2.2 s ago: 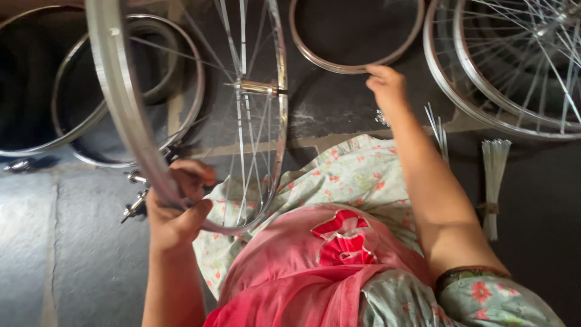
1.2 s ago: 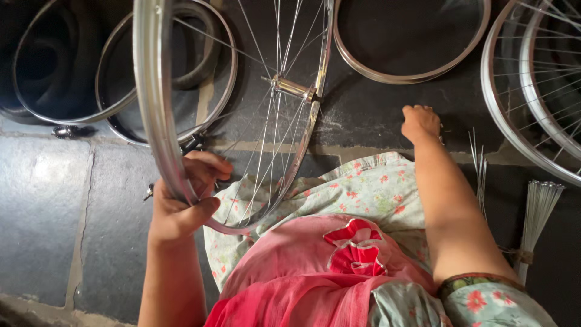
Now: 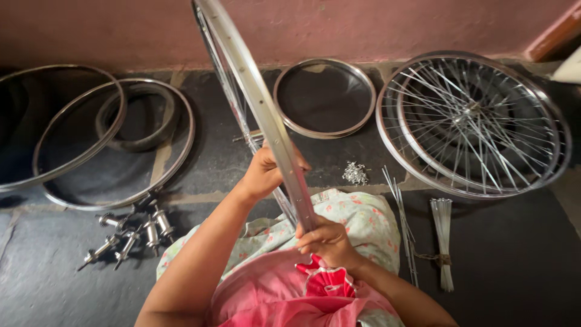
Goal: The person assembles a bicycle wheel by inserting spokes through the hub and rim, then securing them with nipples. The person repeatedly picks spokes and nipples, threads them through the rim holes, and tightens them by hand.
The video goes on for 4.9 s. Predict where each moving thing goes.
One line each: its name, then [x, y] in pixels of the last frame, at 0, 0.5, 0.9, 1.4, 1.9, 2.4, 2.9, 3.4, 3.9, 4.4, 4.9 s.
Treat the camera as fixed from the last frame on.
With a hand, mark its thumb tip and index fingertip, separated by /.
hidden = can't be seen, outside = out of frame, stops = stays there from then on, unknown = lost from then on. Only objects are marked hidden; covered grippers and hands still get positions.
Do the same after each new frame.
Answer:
small metal spoke nipple: hidden hidden hidden [319, 193] [304, 187] [306, 189] hidden hidden hidden hidden hidden
left hand: [299, 168]/[303, 168] [293, 175]/[297, 174] [296, 183]/[302, 181] [296, 182]/[303, 179] [297, 185]/[304, 178] [298, 184]/[306, 180] [298, 184]/[304, 179] [290, 194]/[296, 188] [288, 188]/[297, 184] [285, 187]/[295, 184] [288, 187]/[301, 179]
right hand: [303, 251]/[301, 245] [310, 253]/[307, 248] [317, 250]/[314, 247] [328, 195]/[326, 188] [307, 191]/[306, 186] [307, 193]/[307, 192] [308, 200]/[302, 191] [324, 228]/[336, 203] [317, 229]/[326, 209] stops

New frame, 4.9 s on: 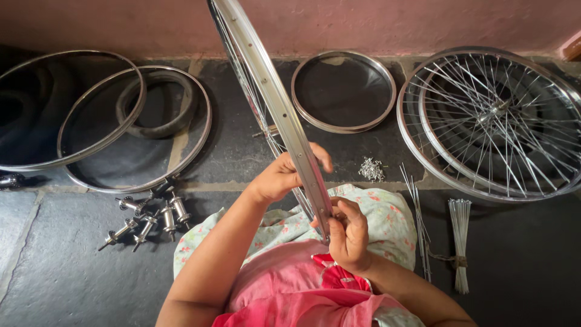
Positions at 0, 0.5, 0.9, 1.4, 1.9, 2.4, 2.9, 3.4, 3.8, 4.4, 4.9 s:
partly laced bicycle wheel: [275, 128] [278, 128] [261, 121] [269, 114] [274, 122] [254, 122] [236, 121] [240, 123] [241, 123] [250, 124] [256, 126]
thin steel spoke: hidden hidden hidden hidden hidden hidden [339, 146] [294, 136] [294, 139] [286, 133] [277, 130]
left hand: [307, 180]/[320, 172] [306, 177]/[310, 184] [213, 164]/[208, 130] [234, 172]/[197, 136] [226, 191]/[210, 163] [182, 189]/[160, 159] [144, 197]/[121, 159] [148, 204]/[127, 164] [150, 203]/[131, 165] [174, 203]/[154, 170] [202, 212]/[189, 177]
right hand: [333, 221]/[342, 202] [328, 219]/[331, 191] [250, 231]/[240, 218] [249, 231]/[234, 220] [416, 211]/[424, 206] [417, 217]/[420, 218] [382, 179]/[374, 170] [331, 156]/[325, 147] [334, 158]/[328, 151] [313, 141]/[303, 137] [275, 131]/[277, 123]

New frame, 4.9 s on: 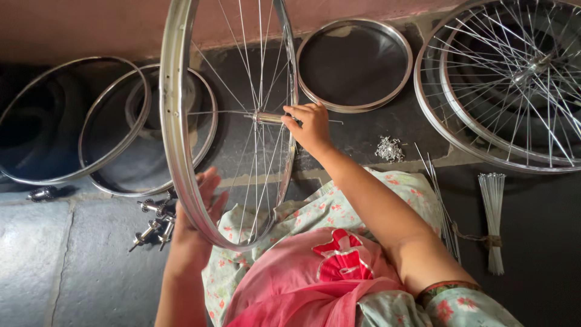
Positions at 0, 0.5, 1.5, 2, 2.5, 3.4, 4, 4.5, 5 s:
partly laced bicycle wheel: [261, 117] [266, 118] [258, 121] [258, 121] [256, 120] [268, 120] [269, 119] [274, 117] [284, 108]
thin steel spoke: [285, 117] [292, 120] [211, 103] [211, 97] hidden hidden hidden hidden hidden
left hand: [216, 212]/[199, 178] [246, 114]/[249, 110] [211, 79]/[166, 102] [190, 75]/[199, 71] [182, 176]/[195, 162] [221, 240]/[216, 235] [217, 244]/[212, 230] [248, 235]/[251, 204] [299, 181]/[294, 162]
right hand: [283, 118]/[284, 109] [287, 121]/[289, 112] [278, 129]/[282, 113] [276, 129]/[281, 112] [278, 121]/[276, 115] [317, 131]/[314, 108] [382, 142]/[378, 140] [384, 134]/[384, 134] [349, 170]/[348, 169]

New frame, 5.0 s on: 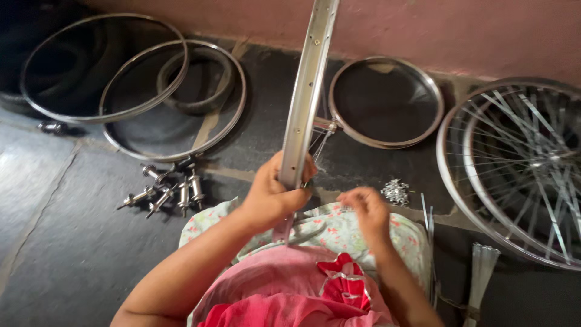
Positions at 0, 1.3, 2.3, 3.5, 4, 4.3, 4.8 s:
partly laced bicycle wheel: [313, 122] [316, 128] [301, 132] stops
left hand: [305, 194]/[306, 175] [341, 195]/[343, 191] [330, 189]/[339, 185] [336, 186]/[343, 186] [338, 188]/[346, 187] stops
right hand: [351, 199]/[350, 197] [322, 262]/[323, 255] [347, 205]/[348, 203] [344, 200]/[342, 197] [346, 200]/[350, 198] stops

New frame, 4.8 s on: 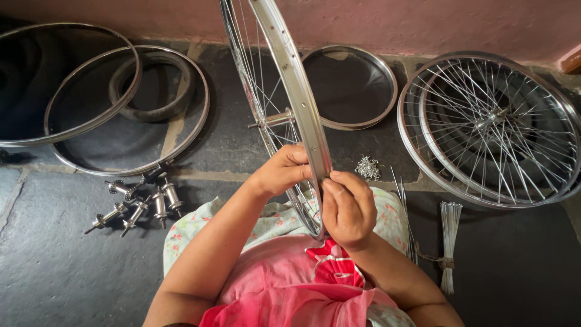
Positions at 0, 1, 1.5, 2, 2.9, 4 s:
partly laced bicycle wheel: [276, 119] [274, 121] [276, 120] [276, 119] [249, 111] [253, 112]
left hand: [316, 172]/[324, 172] [310, 182]/[316, 179] [315, 173]/[322, 178] [307, 172]/[318, 175] [184, 178]/[179, 142] [204, 187]/[175, 133]
right hand: [327, 183]/[329, 179] [335, 213]/[349, 192] [321, 221]/[341, 194] [316, 219]/[336, 191] [273, 137]/[275, 117] [405, 218]/[413, 221]

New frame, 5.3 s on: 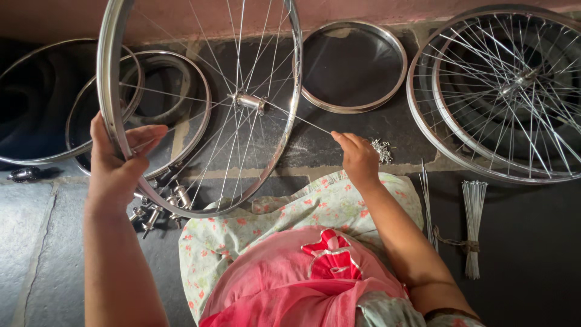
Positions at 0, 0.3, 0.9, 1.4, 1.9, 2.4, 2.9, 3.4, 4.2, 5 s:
partly laced bicycle wheel: [243, 100] [251, 103] [261, 109] [264, 112] [263, 110] [262, 113] [262, 111] [249, 110] [251, 115] [237, 103]
thin steel spoke: [300, 118] [292, 111] [245, 100] [239, 103] [218, 84] [228, 68] [230, 69] hidden hidden hidden
left hand: [143, 162]/[114, 104] [163, 170]/[134, 115] [174, 135]/[182, 122] [209, 93]/[214, 94] [171, 60]/[169, 64] [239, 28]/[196, 27] [204, 43]/[212, 32] [142, 164]/[168, 126] [203, 209]/[205, 180] [194, 194]/[184, 143]
right hand: [345, 142]/[334, 133] [331, 125]/[326, 119] [277, 114]/[282, 98] [281, 118]/[292, 96] [280, 119]/[288, 102] [279, 119]/[286, 105] [279, 119]/[284, 108] [268, 111]/[263, 106] [344, 132]/[341, 113] [383, 137]/[388, 137]

